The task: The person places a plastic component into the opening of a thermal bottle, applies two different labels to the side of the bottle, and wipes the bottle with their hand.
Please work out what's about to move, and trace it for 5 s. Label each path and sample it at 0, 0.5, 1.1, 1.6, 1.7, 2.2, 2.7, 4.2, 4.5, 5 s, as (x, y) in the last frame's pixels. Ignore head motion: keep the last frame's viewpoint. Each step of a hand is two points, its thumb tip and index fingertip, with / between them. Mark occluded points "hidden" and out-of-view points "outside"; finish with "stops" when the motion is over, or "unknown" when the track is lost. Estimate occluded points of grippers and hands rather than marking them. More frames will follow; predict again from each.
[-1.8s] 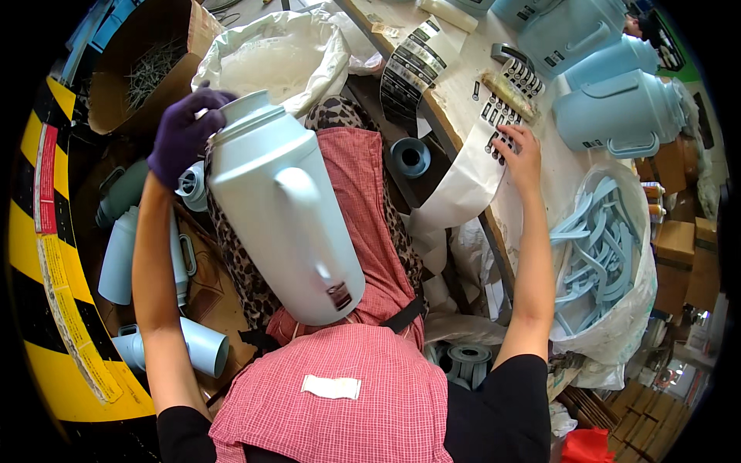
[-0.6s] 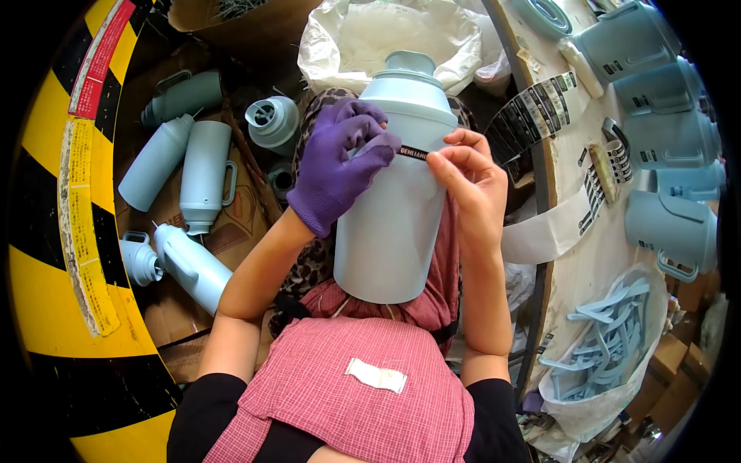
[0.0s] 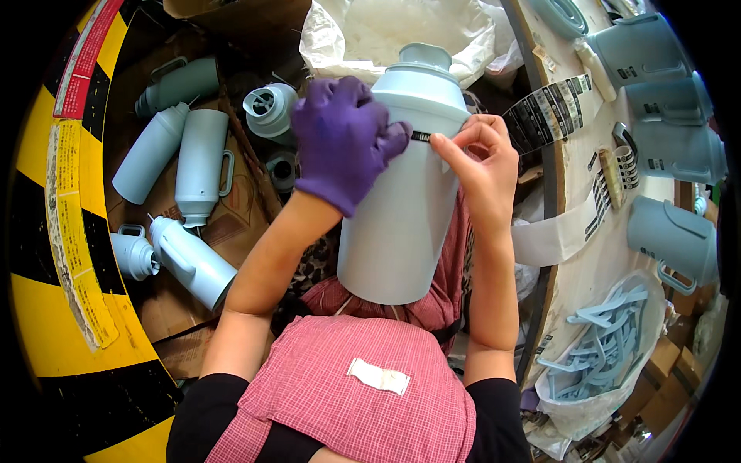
light blue thermal bottle: (402, 185) (404, 200) (386, 187) (458, 225) (474, 260) outside (379, 271) (365, 220) (350, 253) (463, 411)
narrow black label: (417, 137) (367, 114) (338, 93) (311, 134) (328, 173) (351, 274) hidden hidden hidden hidden
round light blue base cap: hidden hidden hidden (483, 383) (521, 366) (579, 347) (451, 320) (458, 264) (477, 273) hidden
light blue curved carrying handle: hidden hidden hidden hidden hidden hidden hidden (640, 362) (666, 379) (579, 158)
left hand: (398, 125)/(374, 123) (349, 85)/(354, 64) (411, 25)/(418, 30) (349, 104)/(365, 70) (364, 136)/(378, 104) (351, 192)/(351, 154) (174, 198)/(230, 45) (188, 252)/(182, 60) (231, 377)/(116, 180) (376, 401)/(369, 397)
right hand: (435, 143)/(449, 144) (511, 314)/(506, 309) (467, 360)/(456, 374) (510, 387)/(512, 372) (543, 395)/(553, 370) (551, 385)/(577, 352) (550, 337)/(555, 326) (618, 362)/(631, 353) (625, 352)/(638, 357) (574, 283)/(603, 224)

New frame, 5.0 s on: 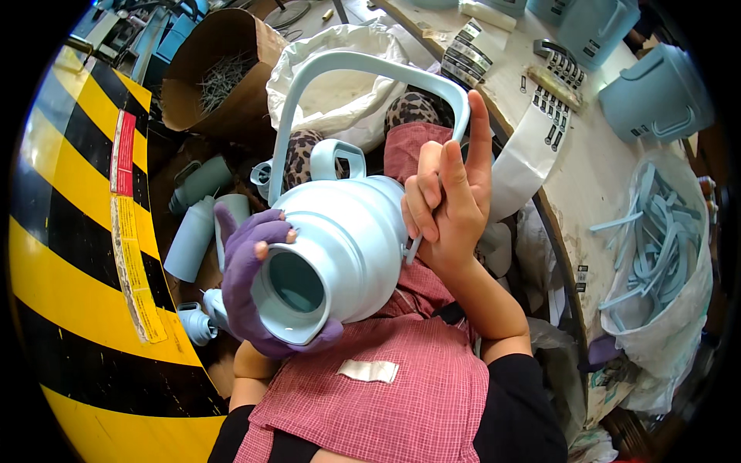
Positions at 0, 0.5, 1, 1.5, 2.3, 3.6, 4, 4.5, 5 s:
light blue thermal bottle: (338, 249) (334, 284) (341, 289) (256, 259) (664, 139) (677, 96) stops
light blue thermal bottle: (232, 220) (232, 220) (232, 220) (232, 220) (232, 220) (237, 250) (208, 207) (284, 191) (270, 228)
light blue curved carrying handle: (370, 67) (334, 133) (320, 147) (276, 91) (654, 106) hidden hidden hidden hidden
thin plastic sprue: hidden hidden hidden hidden hidden hidden hidden (186, 194) (291, 223)
left hand: (341, 325)/(255, 231) (311, 221)/(321, 182) (292, 248)/(299, 231) (255, 275)/(262, 230) (270, 200)/(271, 182) (236, 210)/(236, 202) (255, 233)/(252, 218) (218, 265)/(202, 182) (292, 259)/(281, 145)
right hand: (463, 144)/(468, 91) (440, 178)/(444, 123) (439, 201)/(446, 136) (455, 126)/(433, 96) (646, 168)/(653, 179) (385, 154)/(364, 147) (274, 202)/(262, 201) (411, 156)/(400, 171) (313, 253)/(264, 212)

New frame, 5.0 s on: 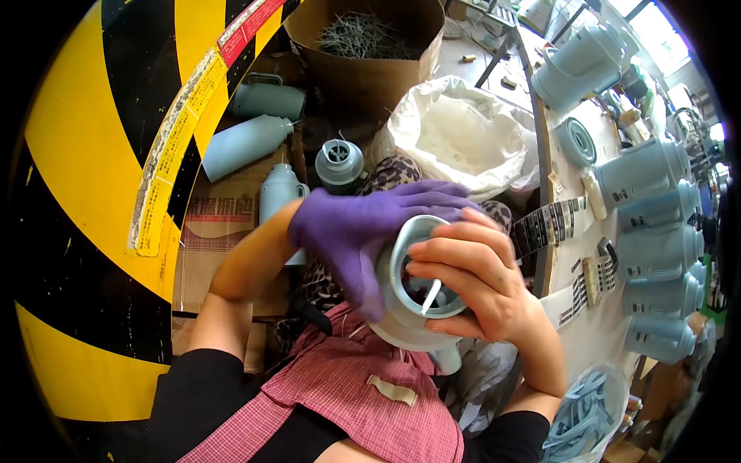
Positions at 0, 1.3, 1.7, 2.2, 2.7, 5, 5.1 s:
light blue thermal bottle: (419, 289) outside (348, 168) (456, 222) (447, 254) (429, 235) (435, 233)
thin plastic sprue: (432, 295) outside hidden hidden hidden hidden hidden
white plastic ring: hidden hidden hidden (475, 144) (445, 261) hidden hidden
left hand: (393, 309)/(472, 229) outside (214, 160)/(221, 116) (433, 293)/(473, 208) (432, 279)/(430, 259) (441, 142)/(431, 127) (436, 149)/(427, 131)
right hand: (425, 325)/(421, 270) (497, 139)/(491, 132) (419, 139)/(423, 136) (489, 144)/(487, 132) (467, 263)/(451, 231) (567, 220)/(570, 219) (564, 226)/(566, 225)

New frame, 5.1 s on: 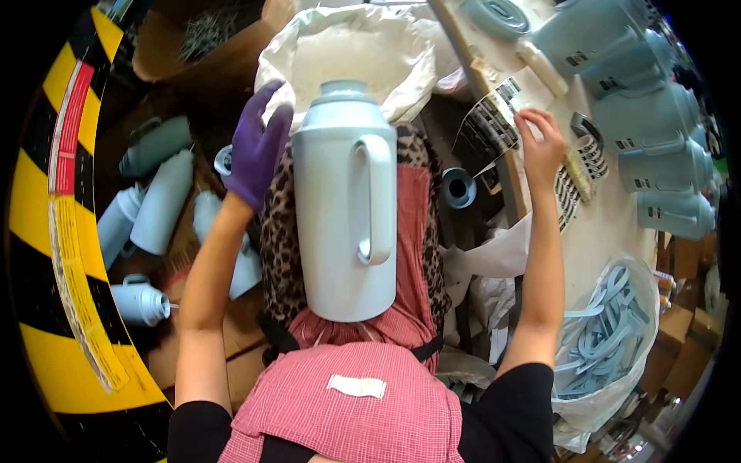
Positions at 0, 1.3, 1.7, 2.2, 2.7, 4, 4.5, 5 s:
light blue thermal bottle: (345, 206) (351, 212) (348, 215) (349, 216) (349, 212) (348, 220) stops
rectangular barcode label: hidden hidden (509, 95) (380, 291) (365, 281) (364, 290) (365, 294) (362, 287)
left hand: (292, 115)/(283, 95) (341, 294)/(330, 251) (344, 295)/(331, 252) (357, 302)/(349, 270) (351, 297)/(363, 290) (348, 298)/(338, 276) (344, 293)/(343, 279) (350, 301)/(361, 299)
right hand: (516, 117)/(518, 114) (513, 88)/(523, 82) (512, 89)/(515, 87) (391, 285)/(398, 265) (372, 283)/(394, 256) (378, 284)/(379, 279) (378, 287)/(379, 282) (388, 270)/(394, 263)

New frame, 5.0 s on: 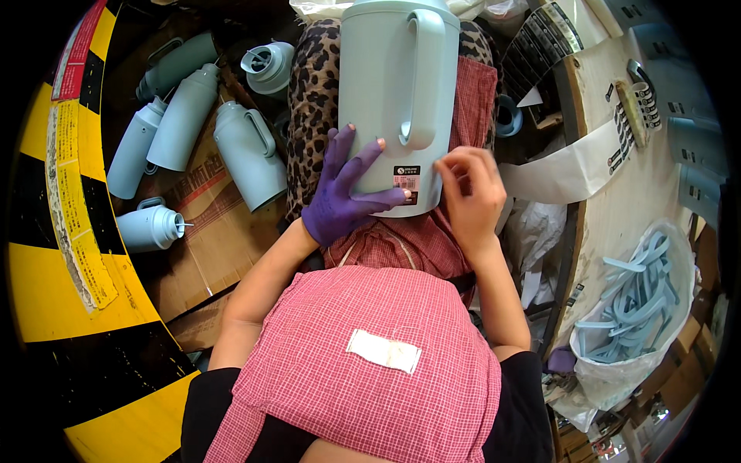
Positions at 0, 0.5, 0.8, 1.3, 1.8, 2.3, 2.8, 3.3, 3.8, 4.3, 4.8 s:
light blue thermal bottle: (397, 106) (394, 100) (397, 102) (396, 116) (397, 108) (405, 94) (394, 95) (401, 99) (403, 105) (405, 122) (384, 81)
narrow black label: hidden hidden hidden (602, 158) (607, 152) (474, 108) (427, 46) (424, 51) (412, 46) (389, 82) (251, 82)
left hand: (389, 201)/(405, 197) (373, 212)/(384, 199) (308, 16)/outside outside outside (345, 52)/(359, 34) (403, 36)/(386, 37) (383, 41)/(355, 35) (377, 30)/outside outside (237, 25)/outside
right hand: (440, 165)/(449, 157) (408, 208)/(442, 127) (407, 247)/(392, 224) (608, 154)/(615, 145) (609, 149)/(612, 145) (502, 117)/(507, 112) (451, 48)/(453, 49) (447, 53)/(460, 39) (484, 99)/(483, 70) (439, 331)/(448, 324) (560, 320)/(546, 301)

